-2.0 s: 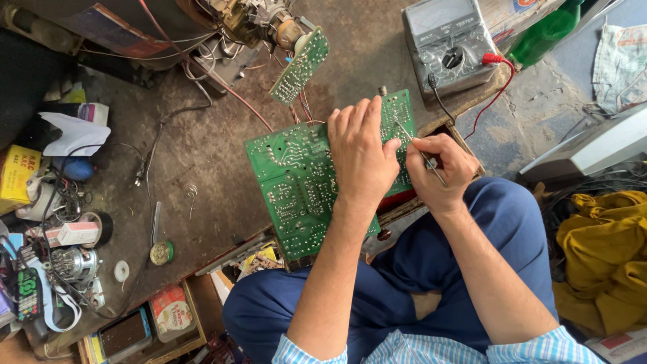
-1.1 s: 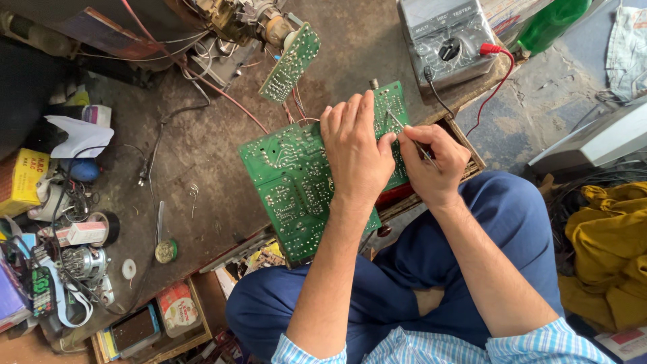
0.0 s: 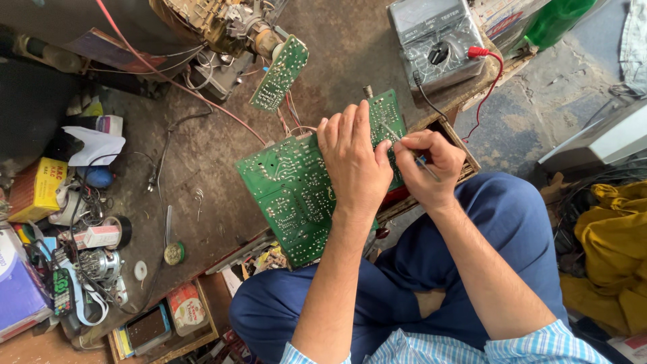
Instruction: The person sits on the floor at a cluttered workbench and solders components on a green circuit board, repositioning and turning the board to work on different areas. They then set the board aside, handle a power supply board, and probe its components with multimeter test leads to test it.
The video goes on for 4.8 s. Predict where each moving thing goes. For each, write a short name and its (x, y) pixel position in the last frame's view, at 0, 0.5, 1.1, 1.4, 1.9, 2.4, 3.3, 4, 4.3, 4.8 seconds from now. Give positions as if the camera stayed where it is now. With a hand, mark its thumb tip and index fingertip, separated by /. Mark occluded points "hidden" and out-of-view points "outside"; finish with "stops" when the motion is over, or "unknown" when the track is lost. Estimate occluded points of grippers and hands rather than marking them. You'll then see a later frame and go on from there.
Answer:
thin metal scraping tool: (404, 146) (407, 145) (408, 148) (406, 145) (407, 143) (414, 150) (413, 150) (415, 148) (424, 146) (434, 138)
right hand: (400, 143)/(408, 144) (398, 139)/(405, 138) (398, 140)/(405, 139) (396, 140)/(404, 139) (397, 137)/(404, 136) (402, 138)/(410, 140) (402, 140)/(408, 140) (404, 137)/(410, 138) (410, 136)/(417, 134) (422, 136)/(425, 127)

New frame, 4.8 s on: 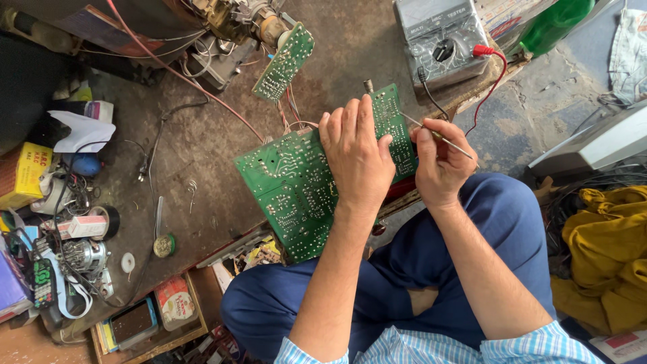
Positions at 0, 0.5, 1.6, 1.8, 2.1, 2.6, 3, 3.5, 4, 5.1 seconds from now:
thin metal scraping tool: (436, 134) (429, 132) (419, 146) (416, 147) (414, 149) (413, 144) (489, 170) (483, 170) hidden hidden
left hand: (390, 139)/(365, 95) (389, 138)/(364, 94) (389, 138)/(365, 94) (389, 139)/(365, 95) (389, 138)/(365, 94) (389, 139)/(364, 95) (386, 138)/(363, 95) (382, 145)/(353, 103) (378, 173)/(361, 140) (437, 276)/(442, 283)
right hand: (423, 132)/(426, 123) (418, 129)/(422, 124) (411, 136)/(418, 133) (408, 137)/(414, 137) (406, 138)/(412, 137) (413, 138)/(415, 134) (478, 166)/(484, 157) (467, 171)/(482, 154) (429, 167)/(453, 142) (433, 191)/(445, 197)

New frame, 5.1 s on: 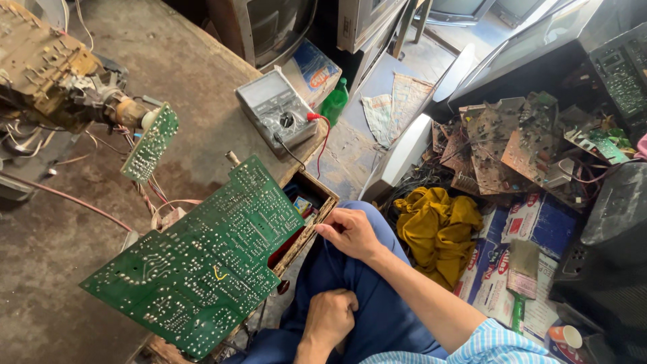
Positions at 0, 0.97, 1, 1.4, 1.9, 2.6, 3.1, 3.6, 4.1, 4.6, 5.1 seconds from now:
large green and brown circuit board: (202, 258) (202, 258) (202, 258) (202, 258) (202, 258) (202, 258) (202, 258) (218, 249) (212, 218) (210, 224) (216, 215)
left hand: (346, 302)/(353, 307) (345, 315)/(352, 313) (342, 316)/(350, 315) (289, 339)/(287, 338) outside outside outside (211, 354)/(192, 342) (232, 326)/(209, 312) (233, 327)/(214, 315) (196, 327)/(176, 308)
right hand: (317, 228)/(327, 229) (322, 223)/(333, 230) (320, 229)/(333, 233) (288, 333)/(292, 318) (304, 345)/(319, 322) (292, 340)/(289, 328) (317, 261)/(317, 231) (306, 250)/(307, 210) (285, 206)/(280, 157) (291, 215)/(283, 166) (307, 228)/(303, 180)

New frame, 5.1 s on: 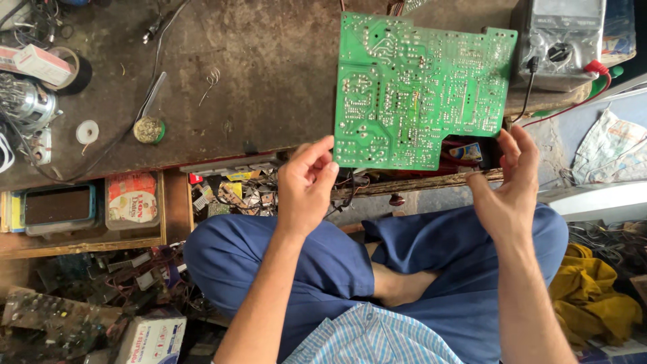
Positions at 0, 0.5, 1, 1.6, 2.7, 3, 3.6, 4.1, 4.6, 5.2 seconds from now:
large green and brown circuit board: (420, 93) (417, 99) (416, 98) (395, 94) (410, 93) (427, 128) (454, 109) (347, 132) (349, 133) (377, 120)
left hand: (335, 165)/(334, 140) (330, 168)/(328, 147) (344, 172)/(340, 142) (379, 194)/(354, 159) (358, 176)/(350, 149) (341, 196)/(336, 166) (378, 203)/(369, 165) (257, 146)/(253, 118) (253, 98)/(263, 100) (263, 110)/(256, 86)
right hand: (471, 173)/(514, 127) (457, 181)/(506, 132) (472, 165)/(521, 111) (484, 107)/(511, 32) (507, 72)/(517, 51) (526, 143)/(530, 133) (495, 157)/(503, 143) (397, 218)/(406, 201) (418, 198)/(412, 185) (396, 241)/(408, 214)

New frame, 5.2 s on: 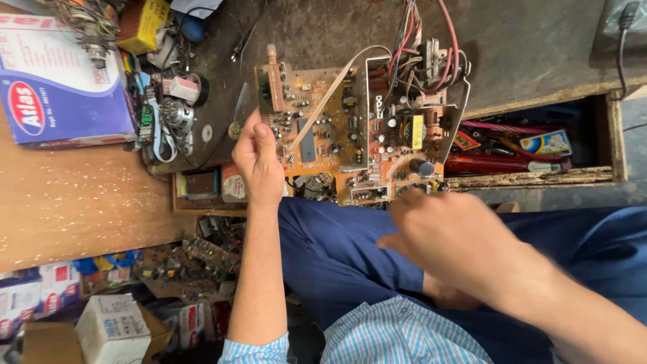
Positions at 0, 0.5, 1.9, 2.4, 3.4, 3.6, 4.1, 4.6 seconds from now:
left hand: (262, 125)/(269, 100) (270, 151)/(265, 118) (268, 147)/(262, 113) (269, 141)/(262, 107) stops
right hand: (386, 247)/(411, 221) (395, 260)/(415, 225) (390, 279)/(406, 235) (391, 281)/(405, 233) (393, 271)/(400, 217) (394, 270)/(401, 215) (372, 253)/(379, 202) (364, 258)/(363, 208)

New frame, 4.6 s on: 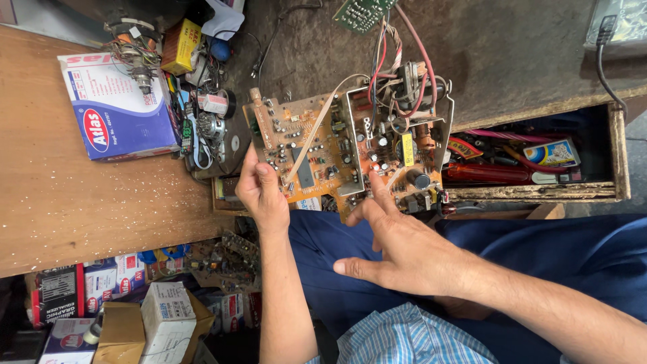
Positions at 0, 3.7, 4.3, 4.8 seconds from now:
large green and brown circuit board: (348, 146) (362, 136) stops
left hand: (263, 165)/(262, 133) (246, 110)/(243, 110) (283, 109)/(282, 110) (291, 109)/(291, 109)
right hand: (343, 272)/(350, 223) (576, 127)/(590, 136) (585, 130)/(590, 148) (552, 127)/(563, 160)

